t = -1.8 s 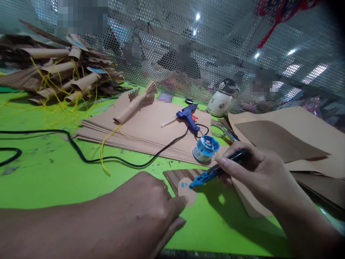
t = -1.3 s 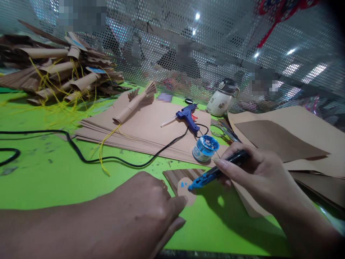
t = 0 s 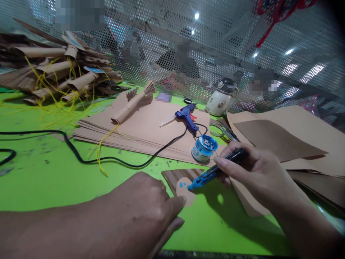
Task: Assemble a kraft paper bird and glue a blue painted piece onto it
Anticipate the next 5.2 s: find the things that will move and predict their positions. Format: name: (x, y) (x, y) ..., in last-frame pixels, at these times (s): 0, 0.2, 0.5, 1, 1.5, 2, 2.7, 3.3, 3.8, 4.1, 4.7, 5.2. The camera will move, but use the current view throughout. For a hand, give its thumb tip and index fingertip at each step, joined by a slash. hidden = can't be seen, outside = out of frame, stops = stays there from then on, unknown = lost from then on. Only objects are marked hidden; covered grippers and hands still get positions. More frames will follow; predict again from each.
black marker with blue paint-covered tip: (217, 170) (217, 171) (249, 144) (231, 136) (220, 136) (243, 133) (226, 168) (219, 169) stops
left hand: (176, 216)/(180, 216) (176, 215)/(181, 216) (174, 214)/(179, 217) (172, 213)/(184, 213) (174, 213)/(178, 217) (175, 212)/(178, 217) (180, 211)/(181, 217) (178, 211)/(181, 220) (179, 208)/(181, 220) stops
right hand: (214, 159)/(220, 168) (215, 160)/(220, 168) (253, 133)/(255, 139) (226, 128)/(229, 136) (212, 130)/(217, 138) (245, 124)/(245, 131) (223, 158)/(227, 164) (216, 162)/(220, 168) stops

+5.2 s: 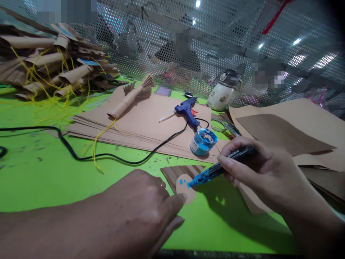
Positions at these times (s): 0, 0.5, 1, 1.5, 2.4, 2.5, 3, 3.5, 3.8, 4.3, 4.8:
black marker with blue paint-covered tip: (221, 167) (221, 168) (222, 167) (221, 167) (222, 168) (230, 163) (225, 165) (225, 166) (222, 167) (215, 169) (214, 169)
right hand: (217, 158)/(221, 164) (218, 160)/(222, 165) (218, 159)/(222, 164) (218, 160)/(222, 165) (218, 159)/(223, 163) (224, 153)/(229, 161) (220, 159)/(224, 164) (220, 161)/(225, 166) (218, 162)/(221, 164) (213, 165)/(216, 165) (213, 163)/(216, 165)

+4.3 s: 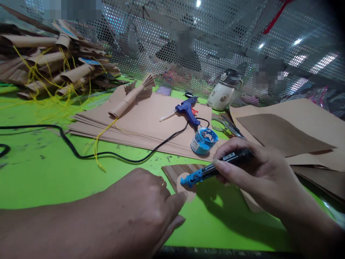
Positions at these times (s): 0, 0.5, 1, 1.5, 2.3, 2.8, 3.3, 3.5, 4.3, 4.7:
left hand: (177, 206)/(179, 210) (174, 207)/(182, 211) (179, 209)/(188, 212) (179, 209)/(187, 213) (174, 210)/(185, 211) (175, 209)/(185, 211) (177, 205)/(186, 209) (178, 206)/(188, 207) (179, 206)/(188, 210) (180, 206)/(191, 204)

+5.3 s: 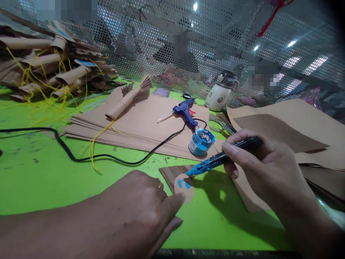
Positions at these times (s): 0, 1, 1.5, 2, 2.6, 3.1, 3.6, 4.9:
black marker with blue paint-covered tip: (224, 157) (222, 125) (246, 126) (214, 158) (208, 160) (209, 162) (209, 161) (218, 157)
left hand: (176, 211)/(185, 206) (168, 214)/(178, 216) (165, 208)/(179, 206) (175, 208)/(183, 206) (172, 212)/(178, 203) (174, 212)/(182, 201) (176, 214)/(185, 196) (174, 210)/(182, 210)
right hand: (223, 146)/(226, 150) (219, 119)/(221, 125) (262, 104)/(253, 121) (212, 147)/(215, 157) (206, 154)/(210, 159) (207, 158)/(208, 161) (207, 155)/(209, 160) (214, 147)/(216, 153)

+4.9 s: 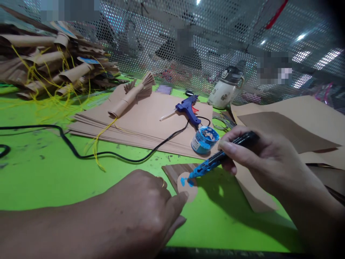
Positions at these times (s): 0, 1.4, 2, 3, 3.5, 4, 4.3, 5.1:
round kraft paper piece with blue marks: (187, 186) (187, 186) (187, 186) (187, 186) (188, 186) (187, 179) stops
left hand: (177, 208)/(185, 208) (178, 201)/(189, 202) (181, 209)/(186, 207) (187, 203)/(192, 193) (187, 194)/(185, 195) (188, 187)/(195, 170) (189, 187)/(196, 165) (182, 183)/(197, 143)
right hand: (219, 145)/(220, 152) (217, 154)/(217, 156) (221, 152)/(219, 156) (218, 151)/(218, 156) (218, 153)/(219, 159) (217, 148)/(218, 155) stops

